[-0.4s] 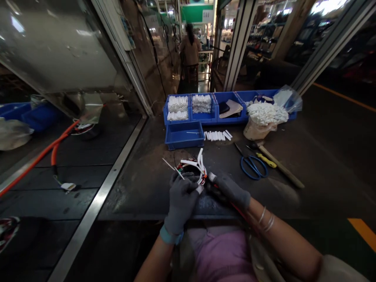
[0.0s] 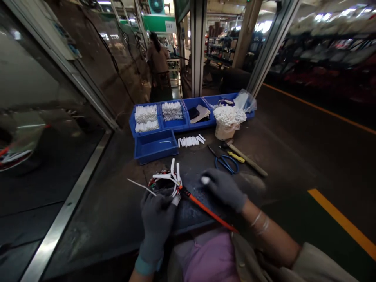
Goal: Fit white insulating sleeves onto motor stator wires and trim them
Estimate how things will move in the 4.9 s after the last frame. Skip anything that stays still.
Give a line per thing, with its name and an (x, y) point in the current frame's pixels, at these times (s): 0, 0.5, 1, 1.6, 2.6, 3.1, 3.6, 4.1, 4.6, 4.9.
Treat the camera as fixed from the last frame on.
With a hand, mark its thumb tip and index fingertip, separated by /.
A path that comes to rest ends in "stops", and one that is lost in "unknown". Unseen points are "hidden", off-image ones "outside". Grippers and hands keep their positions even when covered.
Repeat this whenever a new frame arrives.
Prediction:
white zip tie: hidden hidden hidden (197, 192) (175, 205) (177, 199) hidden hidden hidden (177, 202)
left hand: (176, 196)/(171, 203) (176, 195)/(171, 205) (176, 198)/(172, 203) (176, 204)/(174, 198) (177, 204)/(174, 189) (173, 203)/(176, 195) (171, 205)/(177, 197) stops
right hand: (204, 178)/(202, 179) (227, 136)/(225, 129) (231, 130)/(230, 128) (220, 196)/(218, 194) (188, 213)/(179, 214) (181, 204)/(180, 201) (179, 203)/(177, 202) (178, 205)/(178, 203) (179, 204)/(178, 202) (182, 207)/(181, 204)

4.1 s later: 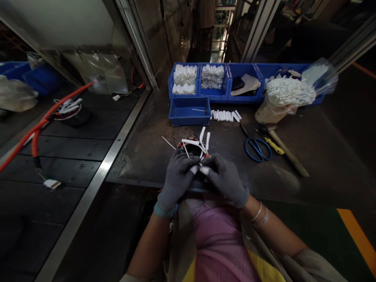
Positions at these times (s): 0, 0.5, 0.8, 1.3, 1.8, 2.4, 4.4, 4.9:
left hand: (195, 165)/(201, 162) (194, 166)/(201, 162) (195, 165)/(201, 162) (195, 165)/(201, 161) (195, 166)/(201, 162) (196, 165)/(201, 161) (195, 159)/(196, 156) (205, 165)/(200, 153)
right hand: (202, 168)/(202, 166) (202, 167)/(201, 166) (205, 171)/(205, 168) (202, 169)/(201, 167) (202, 167)/(200, 165) (202, 167)/(200, 166) (148, 231)/(152, 224) (239, 114)/(238, 113)

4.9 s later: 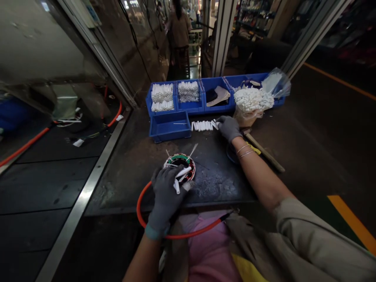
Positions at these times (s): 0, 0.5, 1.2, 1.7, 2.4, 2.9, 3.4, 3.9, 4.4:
white insulating sleeve: (215, 125) (205, 153) (183, 189) (180, 195) (183, 195) (183, 195) (183, 196) (184, 197) hidden
left hand: (189, 178)/(183, 168) (185, 191)/(180, 169) (177, 187)/(180, 167) (173, 193)/(180, 171) (179, 172)/(179, 169) (182, 180)/(184, 171) (178, 177)/(182, 170) (185, 189)/(188, 170) (188, 193)/(186, 168)
right hand: (217, 123)/(216, 122) (211, 151)/(208, 149) (184, 196)/(180, 192) (208, 172)/(202, 166) (188, 185)/(185, 181) (184, 188)/(183, 186) (185, 182)/(186, 181) (188, 180)/(181, 177) (189, 179)/(184, 180)

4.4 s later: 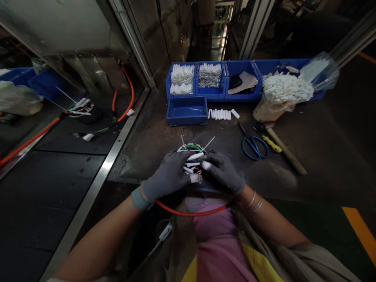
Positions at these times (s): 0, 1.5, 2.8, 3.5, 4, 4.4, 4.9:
left hand: (200, 176)/(200, 153) (193, 166)/(191, 168) (196, 181)/(197, 167) (196, 173)/(195, 168) (195, 170)/(192, 173) (196, 165)/(194, 166) (198, 166)/(196, 168)
right hand: (202, 164)/(197, 164) (209, 170)/(202, 168) (199, 180)/(197, 178) (199, 170)/(199, 167) (213, 155)/(209, 152) (291, 100)/(292, 95) (245, 167)/(244, 166)

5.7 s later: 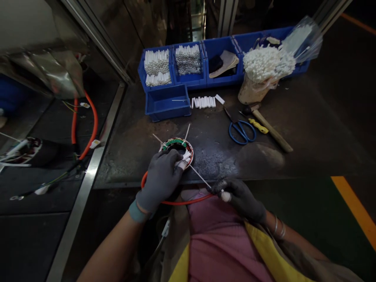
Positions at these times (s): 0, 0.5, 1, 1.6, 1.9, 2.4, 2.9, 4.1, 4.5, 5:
white zip tie: (201, 177) (187, 159) (191, 163) (189, 162) (188, 159) hidden hidden (143, 149) stops
white zip tie: hidden hidden hidden hidden hidden hidden hidden (218, 138) (196, 177) (180, 166)
left hand: (183, 160)/(181, 163) (183, 162)/(183, 163) (184, 164)/(189, 153) (185, 163)/(189, 153) (184, 164)/(189, 152) (184, 164)/(182, 165) (184, 160)/(184, 164) (183, 166)/(181, 148) (183, 167)/(181, 149) (182, 166)/(173, 140)
right hand: (220, 195)/(217, 194) (195, 165)/(193, 163) (195, 165)/(192, 163) (194, 164)/(192, 164) (190, 159)/(188, 160) (182, 152)/(184, 155) (182, 150)/(183, 151) (230, 148)/(231, 145) (215, 196)/(209, 196) (190, 172)/(184, 170)

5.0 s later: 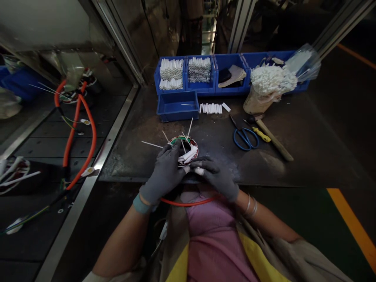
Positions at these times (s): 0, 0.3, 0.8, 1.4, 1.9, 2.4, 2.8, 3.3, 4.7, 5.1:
motor stator with orange cable: (183, 153) (182, 152) (182, 152) (178, 151) (180, 150) (180, 151) (177, 148) stops
white zip tie: (187, 164) (192, 160) (189, 158) hidden hidden (179, 146) (177, 143) stops
white zip tie: hidden hidden hidden hidden hidden hidden hidden (203, 165) (177, 161) (177, 160)
left hand: (188, 165)/(182, 139) (186, 158)/(191, 156) (186, 158)/(192, 155) (183, 160)/(183, 162) (185, 160)/(185, 163) (177, 158)/(178, 155) (179, 155)/(179, 154) (185, 166)/(183, 151) (179, 169)/(180, 143) (176, 168)/(183, 154)
right hand: (197, 170)/(191, 168) (198, 160)/(194, 156) (192, 161)/(188, 157) (183, 152)/(185, 155) (181, 150)/(181, 151) (296, 93)/(299, 90) (312, 66)/(309, 69) (220, 170)/(217, 168) (183, 169)/(179, 167) (179, 163)/(181, 161)

